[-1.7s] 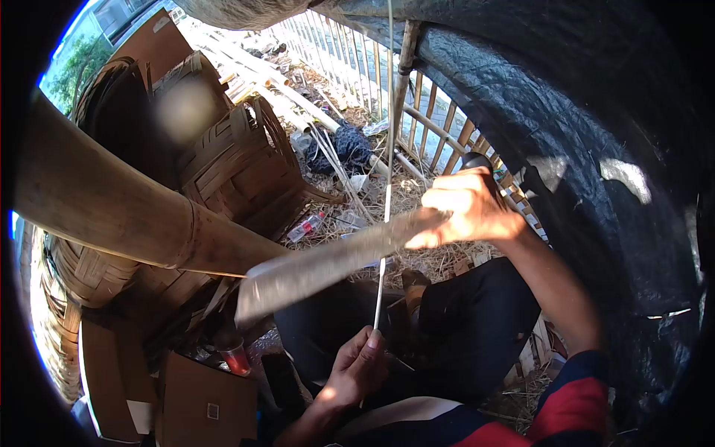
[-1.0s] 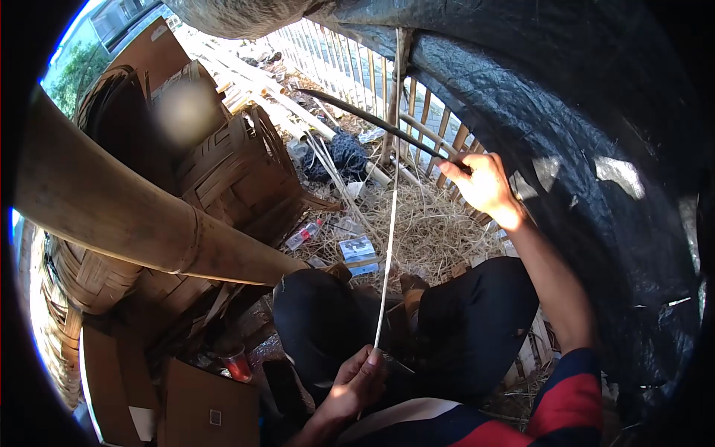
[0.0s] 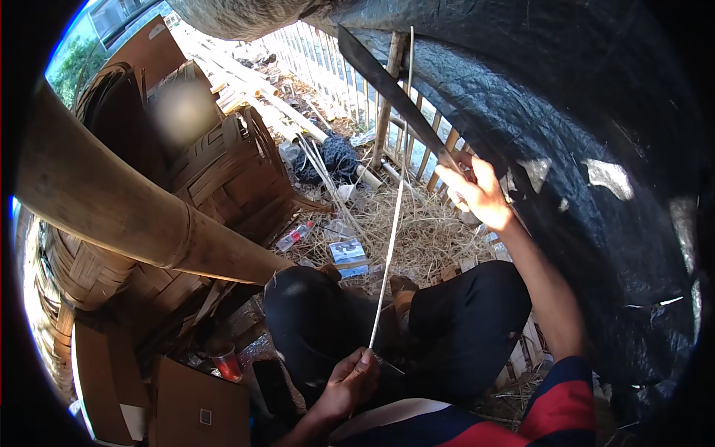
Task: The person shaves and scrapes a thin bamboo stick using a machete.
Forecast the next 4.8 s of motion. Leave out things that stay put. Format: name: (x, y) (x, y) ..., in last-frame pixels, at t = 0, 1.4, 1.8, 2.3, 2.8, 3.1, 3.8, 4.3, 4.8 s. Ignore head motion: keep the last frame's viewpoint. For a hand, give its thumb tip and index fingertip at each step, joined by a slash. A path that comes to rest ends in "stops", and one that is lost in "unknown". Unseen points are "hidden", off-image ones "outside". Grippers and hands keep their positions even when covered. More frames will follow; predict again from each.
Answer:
machete with black handle: (411, 115) (367, 279) (362, 216) (372, 170) (374, 200) (372, 239) (376, 180) (377, 180) (379, 206)
thin bamboo stick: (399, 201) (395, 189) (378, 186) (381, 196) (380, 185) (382, 190) (384, 195) (393, 199) (384, 190)
left hand: (370, 354)/(368, 369) (376, 298)/(386, 297) (368, 283)/(378, 291) (368, 291)/(374, 307) (365, 291)/(372, 309) (369, 293)/(376, 310) (369, 293)/(376, 310) (370, 303)/(376, 317) (375, 297)/(381, 309)
right hand: (440, 173)/(440, 168) (426, 261)/(421, 229) (425, 210)/(429, 200) (433, 188)/(436, 180) (438, 200)/(438, 195) (433, 216)/(429, 205) (440, 198)/(445, 195) (441, 194)/(448, 196) (438, 205)/(441, 198)

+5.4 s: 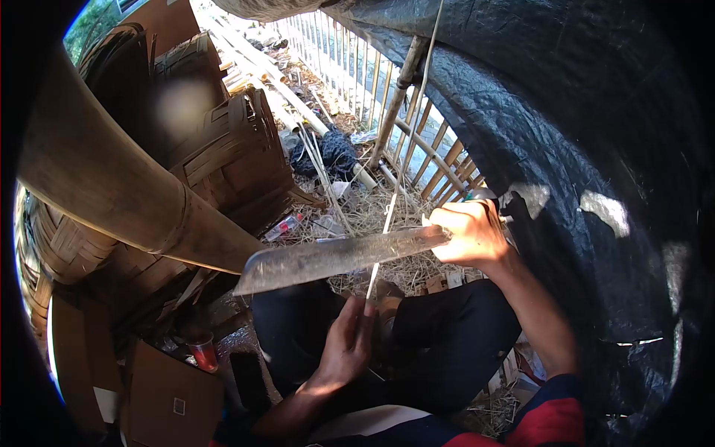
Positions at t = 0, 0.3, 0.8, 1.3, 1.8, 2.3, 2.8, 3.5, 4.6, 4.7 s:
machete with black handle: (372, 249) (386, 193) (377, 229) (385, 236) (404, 186) (432, 147) (455, 118) (418, 136) (420, 154) (393, 195)
thin bamboo stick: (394, 199) (390, 208) (397, 202) (400, 206) (394, 211) (401, 205) (421, 194) (405, 192) (414, 191) (400, 185)
left hand: (371, 306)/(374, 315) (373, 310)/(375, 320) (372, 311)/(375, 319) (374, 312)/(377, 320) (371, 313)/(376, 321) (373, 314)/(378, 318) (376, 309)/(382, 325) (376, 305)/(390, 302) (383, 299)/(391, 297) (379, 293)/(388, 292)
right hand: (442, 240)/(438, 228) (447, 211)/(450, 204) (439, 233)/(442, 224) (443, 226)/(445, 220) (456, 202)/(459, 196) (471, 181)/(477, 177) (451, 170)/(436, 167) (442, 171)/(431, 192) (445, 187)/(446, 219) (425, 215)/(436, 244)

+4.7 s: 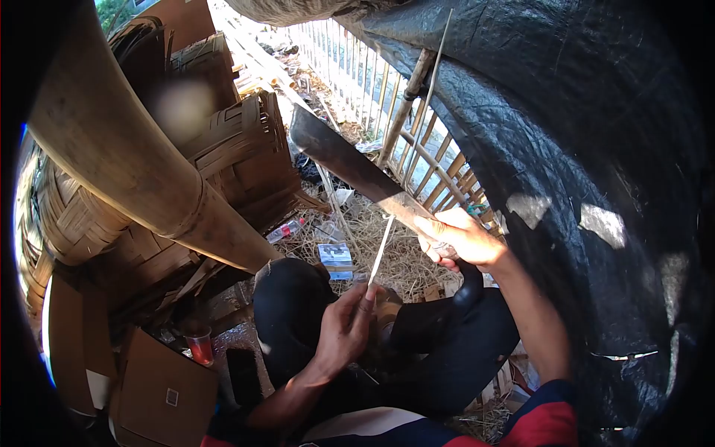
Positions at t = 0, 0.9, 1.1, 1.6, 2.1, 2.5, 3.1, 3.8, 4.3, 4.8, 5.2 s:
machete with black handle: (393, 199) (411, 168) (436, 156) (406, 181) (417, 173) (407, 188) (394, 207) (380, 224) (384, 211) (402, 185) (389, 186)
thin bamboo stick: (400, 190) (414, 201) (428, 201) (402, 199) (407, 195) (397, 201) (400, 189) (395, 195) (402, 192) (410, 201) (392, 205)
left hand: (376, 291)/(384, 291) (381, 293)/(394, 293) (389, 299)/(405, 298) (376, 295)/(384, 296) (376, 295)/(384, 296) (373, 293)/(381, 293) (374, 288)/(383, 290) (373, 286)/(385, 291) (375, 287)/(388, 291) (378, 293)/(391, 301) (368, 292)/(384, 301)
right hand: (422, 219)/(432, 247) (424, 198)/(419, 217) (432, 187)/(424, 199) (429, 204)/(428, 229) (434, 197)/(438, 226) (429, 210)/(433, 238) (424, 220)/(432, 248) (410, 242)/(422, 266) (418, 232)/(427, 256) (404, 232)/(406, 233) (397, 230)/(410, 244)

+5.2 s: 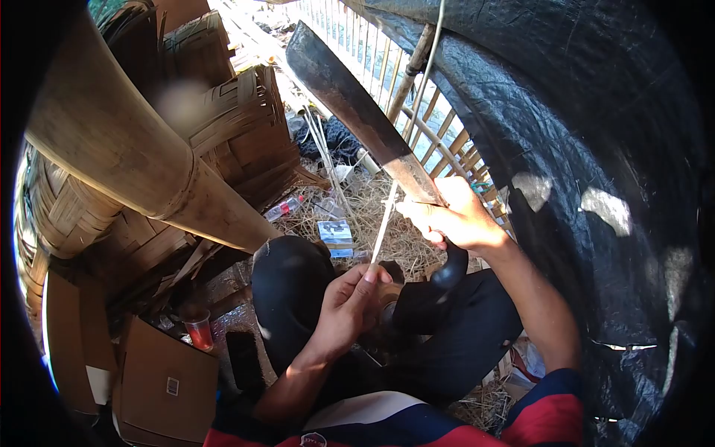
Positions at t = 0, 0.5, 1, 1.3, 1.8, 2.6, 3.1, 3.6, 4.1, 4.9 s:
machete with black handle: (395, 158) (388, 161) (382, 167) (379, 173) (383, 181) (429, 159) (373, 175) (376, 171) (380, 172) (436, 148)
thin bamboo stick: (398, 179) (397, 169) (398, 166) (397, 165) (385, 160) (383, 170) (378, 162) (380, 161) (383, 162) (371, 167)
right hand: (404, 205)/(418, 220) (392, 209)/(403, 219) (396, 215)/(398, 222) (394, 222)/(394, 224) (401, 226)/(411, 233) (428, 201)/(426, 193) (386, 212)/(383, 218) (383, 206)/(388, 221) (390, 207)/(388, 216) (438, 183)/(445, 196)

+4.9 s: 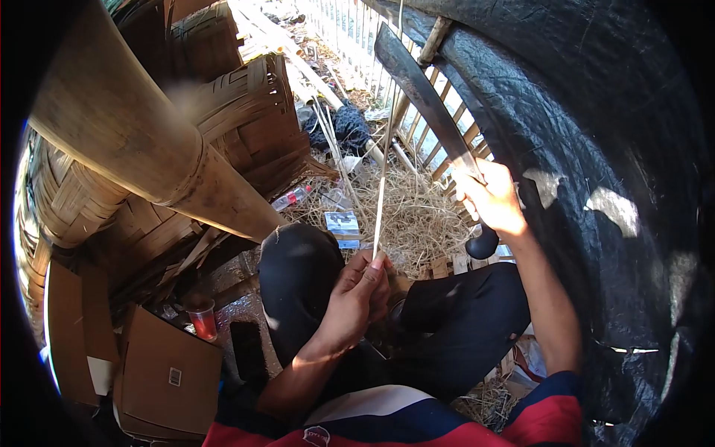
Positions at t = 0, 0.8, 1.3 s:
machete with black handle: (451, 140) (364, 251) (362, 244)
right hand: (452, 175)/(459, 188) (429, 239)/(431, 229) (419, 229)/(420, 212)

